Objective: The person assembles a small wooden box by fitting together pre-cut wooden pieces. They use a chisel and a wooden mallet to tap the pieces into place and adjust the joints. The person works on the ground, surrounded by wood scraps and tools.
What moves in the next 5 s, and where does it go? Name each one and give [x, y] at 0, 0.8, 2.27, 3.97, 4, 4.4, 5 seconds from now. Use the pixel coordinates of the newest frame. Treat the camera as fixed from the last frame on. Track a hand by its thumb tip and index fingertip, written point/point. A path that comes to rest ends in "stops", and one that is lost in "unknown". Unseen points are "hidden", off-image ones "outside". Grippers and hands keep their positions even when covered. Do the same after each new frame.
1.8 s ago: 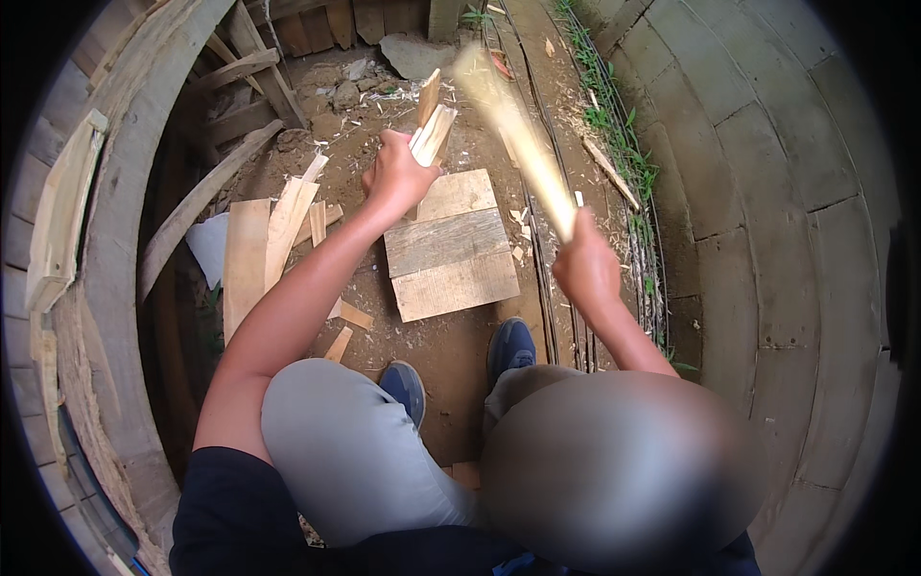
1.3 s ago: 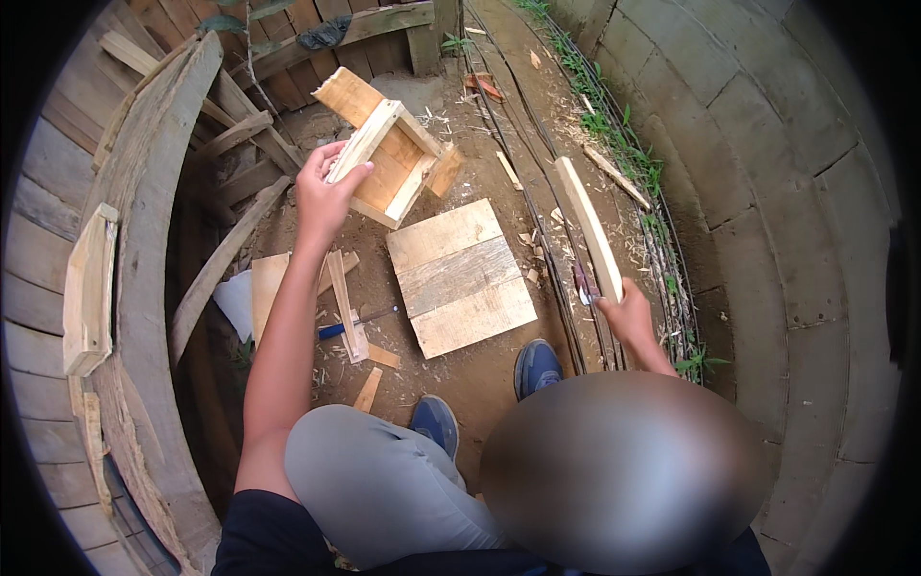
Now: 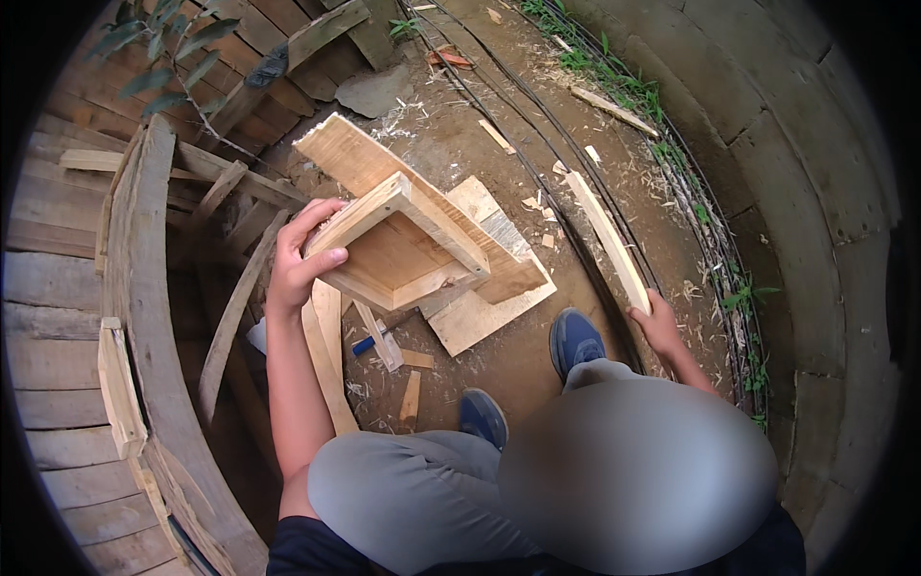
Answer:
small wooden box with long thin board attached: [399, 248] [458, 261] [459, 255] [411, 135] [400, 126] [254, 98] [245, 169]
long wooden stick used as a mallet: [610, 246] [547, 221] [557, 248] [626, 303] stops
left hand: [343, 252]/[349, 207] [420, 231]/[415, 218] [413, 254]/[418, 277] [347, 142]/[332, 147] [337, 133]/[322, 139] [238, 121]/[244, 114] [300, 148]/[277, 122]
right hand: [630, 311]/[638, 298] [610, 294]/[616, 268] [629, 292]/[629, 275] [493, 117]/[514, 74] [474, 105]/[495, 61] [240, 119]/outside [303, 256]/[160, 175]

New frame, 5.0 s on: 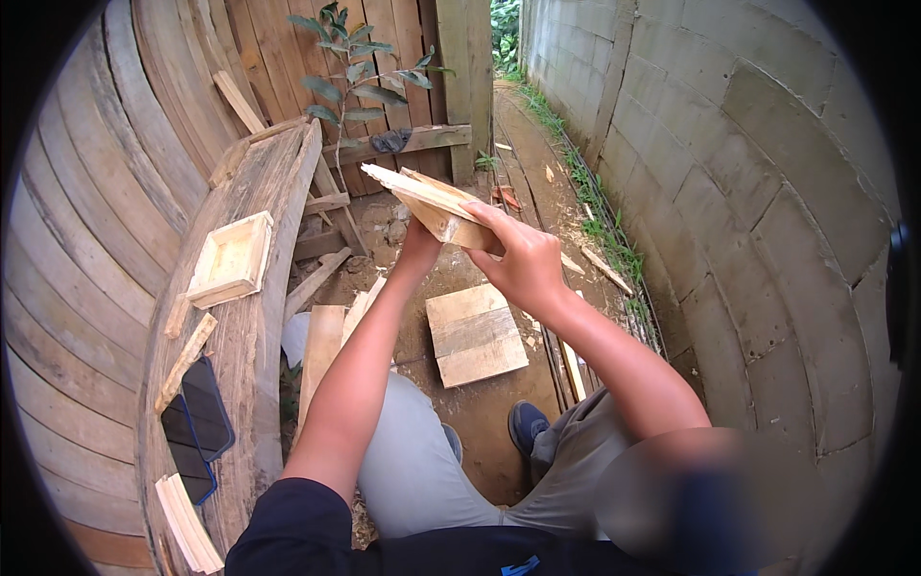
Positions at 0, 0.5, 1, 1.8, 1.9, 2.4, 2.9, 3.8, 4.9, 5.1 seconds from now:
small wooden box with long thin board attached: [443, 210] [456, 220] [461, 204] [462, 219] [461, 216] [467, 204] [498, 306] [481, 333] [474, 332] [476, 327]
long wooden stick used as a mallet: [574, 372] [574, 372] [574, 372] [574, 372] [574, 372] [574, 372] [574, 372] [574, 369] [529, 322] [527, 310]
left hand: [452, 216]/[439, 196] [459, 223]/[449, 204] [453, 207]/[445, 194] [451, 212]/[444, 198] [454, 210]/[444, 196] [453, 202]/[423, 185] [462, 271]/[439, 253] [476, 366]/[463, 305] stops
right hand: [476, 247]/[471, 201] [484, 256]/[477, 221] [489, 242]/[499, 197] [483, 253]/[506, 190] [487, 254]/[508, 188] [512, 244]/[509, 197] [519, 281]/[521, 272] [581, 413]/[594, 398] [549, 357]/[558, 348] [552, 357]/[556, 350]

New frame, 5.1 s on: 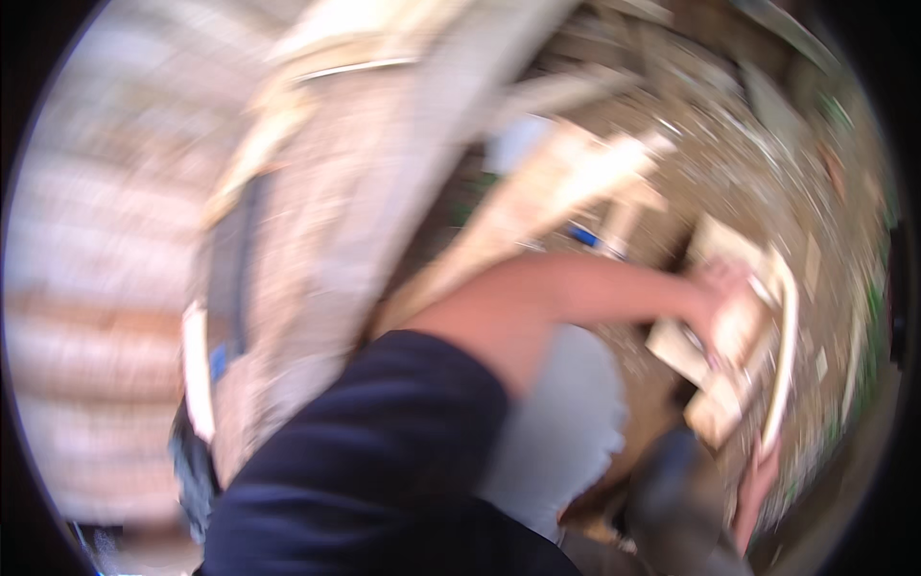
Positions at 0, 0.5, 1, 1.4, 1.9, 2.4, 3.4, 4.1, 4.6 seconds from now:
small wooden box with long thin board attached: [734, 324] [737, 337] [735, 338] [734, 339] [734, 339] [733, 340] [731, 332] [720, 269] [743, 290]
long wooden stick used as a mallet: [786, 353] [782, 377] hidden [798, 373] [851, 377] [794, 387] [784, 377] [814, 391] [809, 378]
left hand: [699, 365]/[736, 271] [713, 382]/[734, 278] [703, 375]/[717, 268] unknown
right hand: [753, 434]/[762, 425] [759, 444]/[784, 434] [793, 449]/[803, 444] [773, 447]/[787, 438] [780, 450]/[791, 446] [750, 453]/[765, 444] [751, 432]/[753, 431] [765, 445]/[776, 435] [759, 439]/[768, 432]

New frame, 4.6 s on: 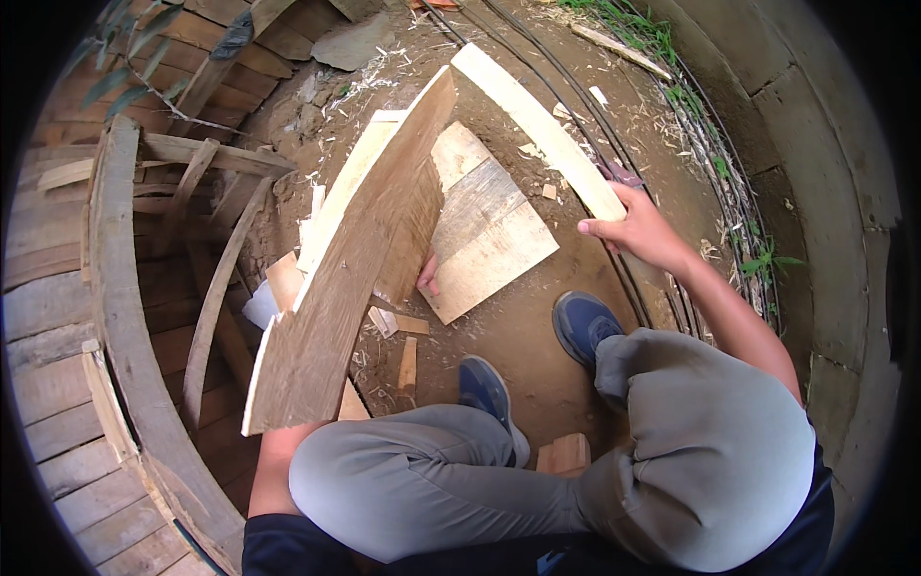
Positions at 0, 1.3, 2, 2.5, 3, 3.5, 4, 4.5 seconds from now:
small wooden box with long thin board attached: [377, 223] [459, 232] [449, 209] stops
long wooden stick used as a mallet: [547, 132] [464, 103] [527, 121] [603, 109] [635, 145] [596, 175] [559, 208] [500, 140]
left hand: [400, 229]/[425, 250] [438, 265]/[455, 295] [435, 236]/[383, 212] [449, 238]/[393, 215] stops
right hand: [581, 226]/[586, 205] [537, 207]/[523, 165] [592, 188]/[600, 164] [647, 218]/[657, 198] [656, 234]/[668, 219] [657, 255]/[665, 230] [644, 257]/[650, 238] [588, 194]/[594, 166]

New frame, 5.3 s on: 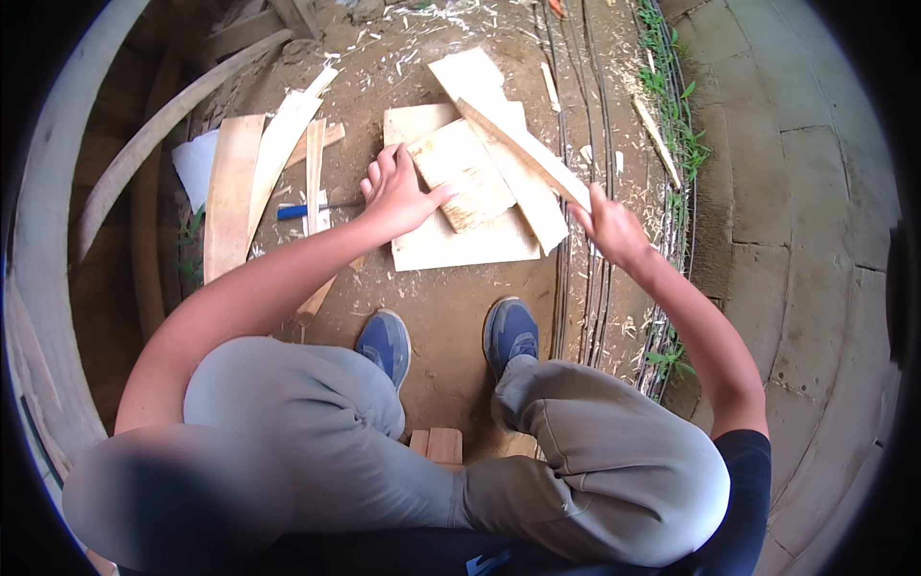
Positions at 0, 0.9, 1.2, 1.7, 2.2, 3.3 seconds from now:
long wooden stick used as a mallet: [527, 151] [561, 162] [561, 230] [582, 225] [600, 239] [669, 288]
left hand: [450, 194]/[395, 146] [446, 188]/[390, 141] [446, 188]/[396, 142] [447, 182]/[395, 129] [479, 141]/[441, 131] [479, 140]/[458, 136]
right hand: [581, 194]/[603, 199] [592, 220]/[613, 222] [574, 291]/[595, 292] [578, 297]/[596, 298] [586, 286]/[598, 296] [534, 228]/[539, 221]

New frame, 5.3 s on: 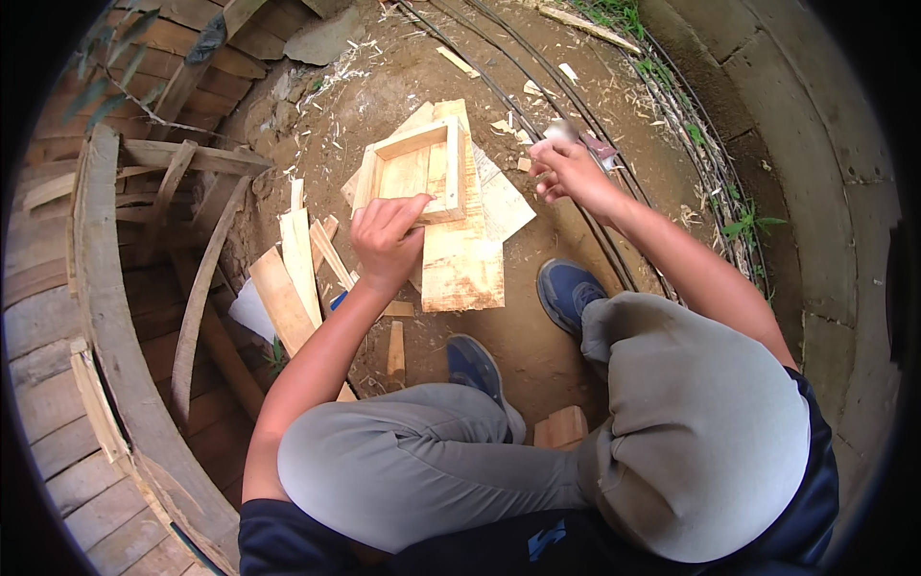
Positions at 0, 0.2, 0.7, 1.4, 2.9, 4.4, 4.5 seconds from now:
small wooden box with long thin board attached: [412, 176] [425, 189] [432, 200] [381, 176] [413, 194] stops
long wooden stick used as a mallet: [594, 171] [594, 171] [594, 171] [598, 192] [605, 179] [550, 188] [545, 186]
blue-handled chisel: [340, 301] [340, 301] [340, 301] [340, 301] [329, 320] [433, 151] [424, 152]
left hand: [413, 217]/[427, 198] [436, 240]/[449, 222] [400, 199]/[380, 178] [344, 172]/[331, 152] [331, 329]/[320, 323] [442, 154]/[428, 121] [437, 153]/[421, 128]
right hand: [535, 155]/[532, 155] [513, 185]/[516, 188] [520, 217]/[532, 218] [631, 209]/[637, 188] [652, 234]/[656, 212] [607, 246]/[603, 226] [605, 243]/[602, 224]

